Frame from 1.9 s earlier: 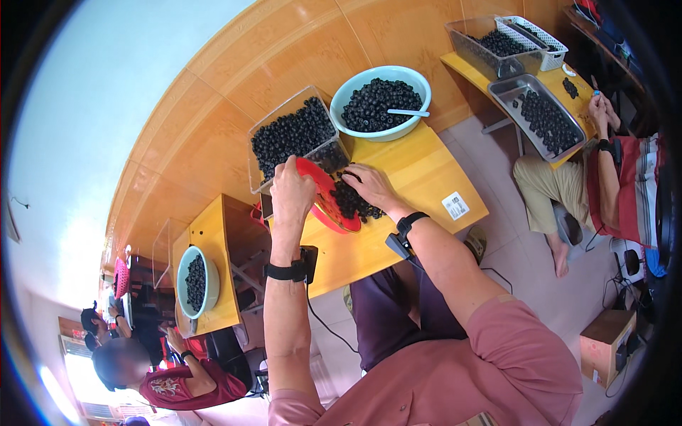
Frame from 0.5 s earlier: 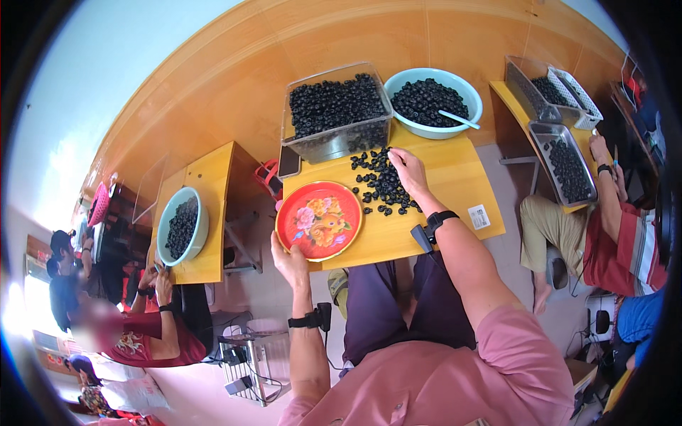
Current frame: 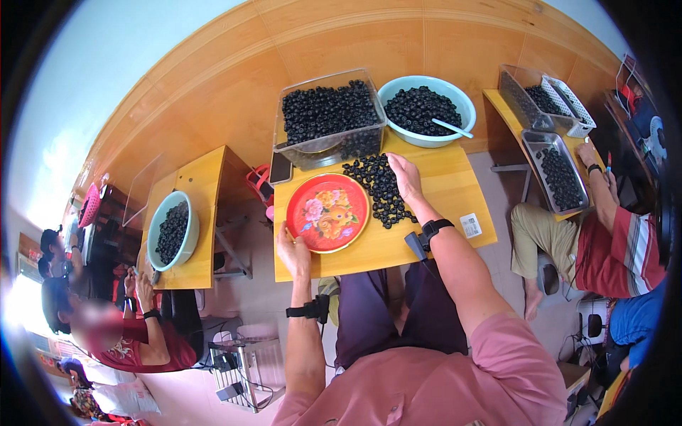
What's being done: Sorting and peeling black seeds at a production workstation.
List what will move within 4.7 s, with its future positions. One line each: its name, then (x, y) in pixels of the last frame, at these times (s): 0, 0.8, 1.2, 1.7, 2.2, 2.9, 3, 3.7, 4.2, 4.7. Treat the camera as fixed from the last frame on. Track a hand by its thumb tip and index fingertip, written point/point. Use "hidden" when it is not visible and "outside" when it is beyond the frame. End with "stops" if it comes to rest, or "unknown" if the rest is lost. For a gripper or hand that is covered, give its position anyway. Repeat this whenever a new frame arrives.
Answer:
light blue utility knife: (452, 128) (452, 128) (452, 128) (449, 126) (454, 115) (426, 202) (426, 202) (433, 193) stops
left hand: (299, 237)/(285, 221) (391, 186)/(413, 178) (416, 189)/(417, 173) (395, 234)/(384, 247) (394, 232)/(386, 243) (387, 228)/(375, 223) (387, 228)/(376, 222) (395, 228)/(387, 223) stops
right hand: (390, 156)/(387, 154) (413, 204)/(411, 175) (432, 200)/(410, 187) (450, 124)/(450, 119) (463, 117)/(462, 119) (427, 212)/(427, 206) (426, 213)/(427, 207) (433, 204)/(431, 200) stops

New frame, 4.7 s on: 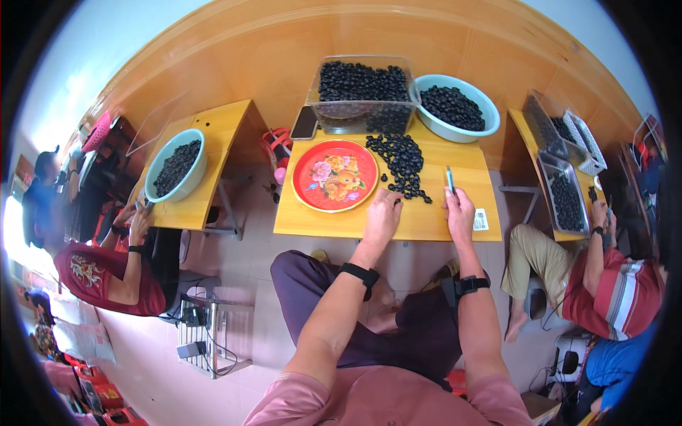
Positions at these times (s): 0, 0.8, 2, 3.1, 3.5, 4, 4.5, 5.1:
light blue utility knife: (450, 182) (449, 184) (422, 201) stops
right hand: (448, 192)/(446, 192) (443, 194)/(442, 193) (425, 209)/(427, 203) stops

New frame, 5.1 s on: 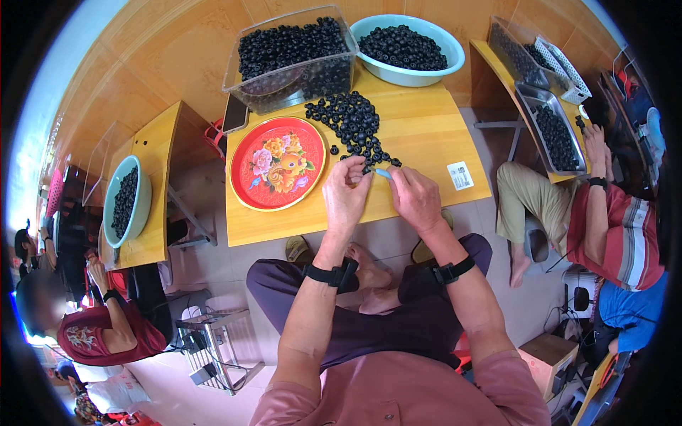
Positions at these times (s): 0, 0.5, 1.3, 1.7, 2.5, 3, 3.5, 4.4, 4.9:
black seed: (365, 170) (367, 172) (367, 171) (351, 166) (287, 128) stops
black seed: (335, 149) (335, 149) (335, 149) (335, 149) hidden hidden (360, 174) (367, 176) (366, 175)
left hand: (370, 174)/(362, 159) (372, 176)/(364, 161) (371, 175)/(359, 161) (352, 172)/(350, 161) (332, 151)/(333, 148) (336, 158)/(340, 150) (366, 178)/(358, 169) (369, 182)/(362, 164) (368, 178)/(357, 163)

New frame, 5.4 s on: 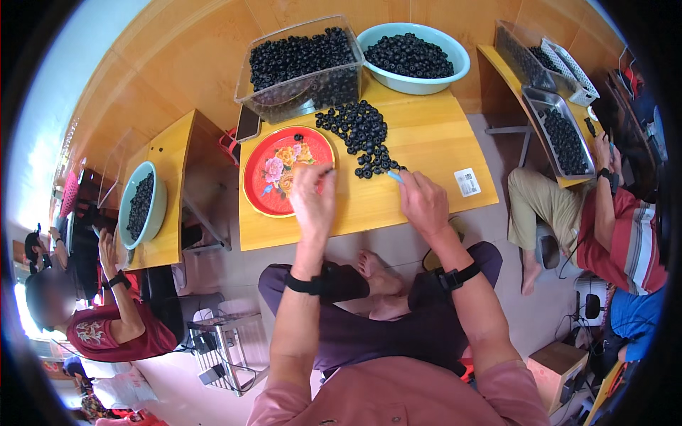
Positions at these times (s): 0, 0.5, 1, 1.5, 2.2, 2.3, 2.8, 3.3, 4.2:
black seed: (350, 171) (325, 159) stops
black seed: hidden hidden (366, 176) (372, 179) (374, 180) (375, 180) (372, 177) (346, 167) (296, 148)
left hand: (333, 174)/(331, 166) (360, 176)/(357, 165) (370, 181)/(366, 171) (376, 183)/(368, 169) (378, 184)/(370, 170) (378, 184)/(369, 171) (374, 182)/(369, 172) (322, 165)/(321, 152) (368, 178)/(365, 170)

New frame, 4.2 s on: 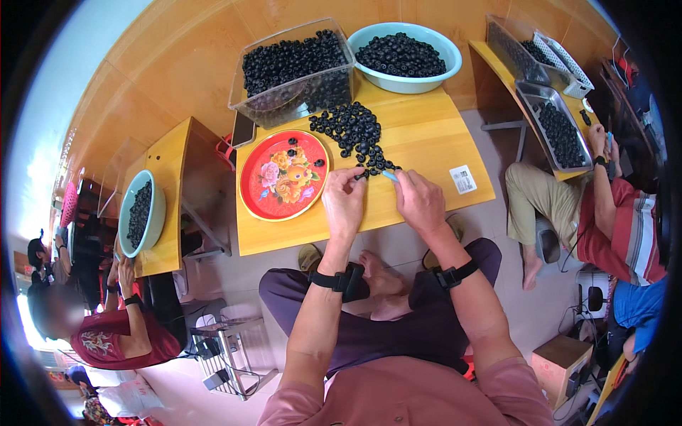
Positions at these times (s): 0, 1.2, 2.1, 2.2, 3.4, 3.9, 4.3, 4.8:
black seed: (359, 177) (368, 182) (367, 181) (365, 180) (269, 154) stops
black seed: hidden hidden hidden hidden (358, 172) (362, 179) (370, 181) (369, 182)

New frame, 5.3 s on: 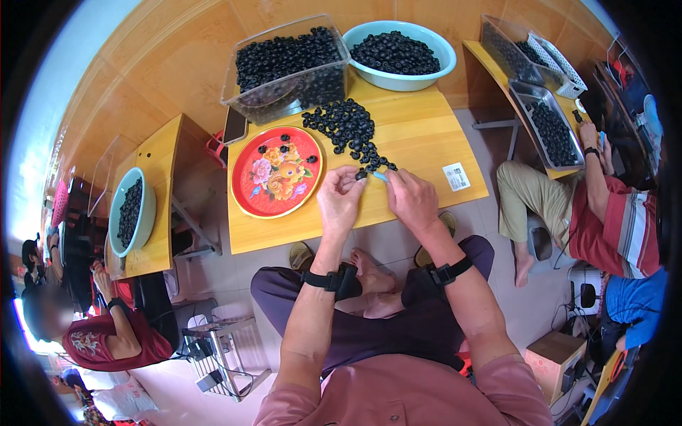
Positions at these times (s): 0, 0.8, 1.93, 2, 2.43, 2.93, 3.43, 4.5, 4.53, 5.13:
black seed: (360, 176) (255, 162) stops
black seed: hidden (358, 173) (363, 179) (364, 179) (365, 178) (361, 178) hidden (297, 157) stops
left hand: (363, 180)/(354, 170) (366, 178)/(353, 169) (366, 184)/(361, 168) (366, 184)/(362, 168) (368, 184)/(361, 167) (365, 182)/(351, 167) (326, 172)/(323, 163) (365, 175)/(359, 167) (364, 175)/(358, 167) (370, 180)/(363, 167)

